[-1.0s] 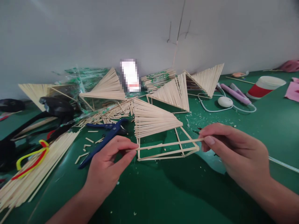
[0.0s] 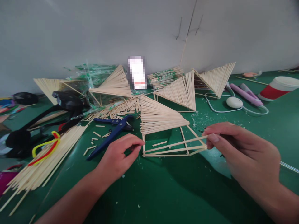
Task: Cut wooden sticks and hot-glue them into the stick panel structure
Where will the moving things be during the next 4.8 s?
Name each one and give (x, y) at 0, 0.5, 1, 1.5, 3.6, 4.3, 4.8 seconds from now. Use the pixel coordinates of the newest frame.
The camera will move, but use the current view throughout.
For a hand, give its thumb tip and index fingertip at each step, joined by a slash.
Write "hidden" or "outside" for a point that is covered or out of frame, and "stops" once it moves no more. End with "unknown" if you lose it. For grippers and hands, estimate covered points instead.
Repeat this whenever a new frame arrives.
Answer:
long wooden stick: (177, 144) (176, 145) (176, 145) (178, 146) (172, 144) (120, 175) outside
right hand: (210, 135)/(207, 134) (207, 136)/(204, 135) (208, 137)/(203, 133) (215, 141)/(206, 137) (221, 153)/(213, 151) (167, 181)/(153, 183) outside/(142, 196)

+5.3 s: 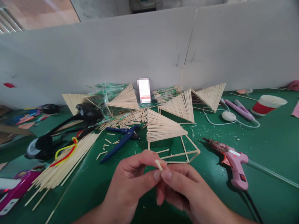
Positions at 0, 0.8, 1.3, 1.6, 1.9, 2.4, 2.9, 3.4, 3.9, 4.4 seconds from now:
long wooden stick: (164, 174) (181, 188) (181, 179) (176, 169) (172, 171) (169, 167) (168, 162) (165, 164) (170, 166) (167, 163)
blue cutter: (123, 139) (123, 138) (113, 127) (149, 157) (157, 170) (157, 171) (155, 170) stops
left hand: (163, 173)/(164, 173) (122, 145)/(121, 128) (111, 138)/(114, 117) (136, 166)/(146, 137) (141, 178)/(154, 146) (142, 178)/(155, 153) (142, 178)/(150, 163) (142, 177)/(151, 166) (144, 177)/(152, 159) (142, 176)/(149, 165)
right hand: (161, 167)/(161, 201) (176, 169)/(181, 208) (177, 175)/(179, 210) (171, 167)/(175, 194) (170, 171)/(183, 199) (171, 164)/(175, 195) (167, 163)/(171, 191) (167, 163)/(175, 204) (169, 173)/(169, 187) (170, 165)/(170, 186)

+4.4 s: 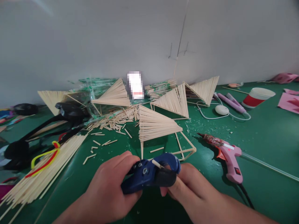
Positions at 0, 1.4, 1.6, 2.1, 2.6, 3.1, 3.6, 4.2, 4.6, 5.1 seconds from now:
right hand: (164, 170)/(164, 193) (162, 171)/(162, 202) (164, 177)/(171, 191) (163, 169)/(165, 194) (164, 176)/(170, 187) (163, 173)/(170, 186) (165, 175)/(171, 189) (168, 173)/(168, 186) (167, 173)/(170, 186) (167, 172)/(171, 186)

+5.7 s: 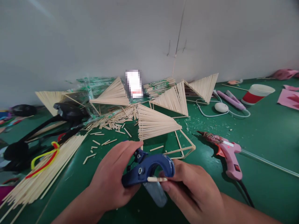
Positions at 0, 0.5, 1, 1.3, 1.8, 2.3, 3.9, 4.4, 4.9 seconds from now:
long wooden stick: (161, 180) (165, 177) (182, 173) (181, 174) (181, 175) (184, 175) (177, 154) (166, 146) (163, 142)
blue cutter: (144, 171) (129, 163) (113, 135) (113, 136) (112, 139) stops
left hand: (138, 174)/(141, 145) (128, 160)/(128, 135) (120, 137)/(111, 128) (123, 139)/(119, 129) (146, 168)/(145, 168) (126, 148)/(118, 161) (138, 161)/(143, 157) (140, 155)/(145, 153) (140, 154)/(145, 152)
right hand: (163, 184)/(163, 186) (166, 178)/(157, 181) (159, 168)/(161, 177) (159, 167)/(162, 177) (157, 169)/(161, 179) (158, 169)/(161, 178) (208, 173)/(203, 150) unknown

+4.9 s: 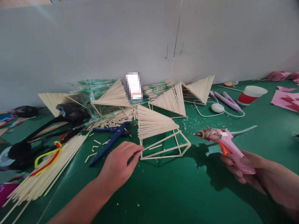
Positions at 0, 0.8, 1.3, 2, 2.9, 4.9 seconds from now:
long wooden stick: (161, 141) (159, 137) (167, 147) (168, 147) (168, 148) (168, 151)
pink hot glue gun: hidden (236, 139) (245, 158) (246, 159) (247, 161) (191, 191)
left hand: (139, 152)/(144, 150) (142, 150)/(147, 148) (143, 153)/(149, 150) (144, 153)/(150, 151) (143, 154)/(150, 151) (136, 157)/(140, 157)

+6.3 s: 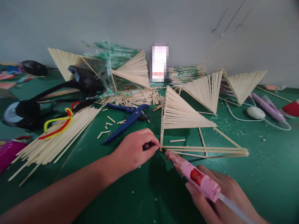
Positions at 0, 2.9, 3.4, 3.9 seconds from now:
pink hot glue gun: (194, 176) hidden (274, 161) (274, 161)
long wooden stick: hidden hidden (83, 130) (141, 118)
left hand: (157, 147)/(160, 148) (96, 116)/(95, 118) (93, 109)/(92, 102) (114, 108)/(104, 100)

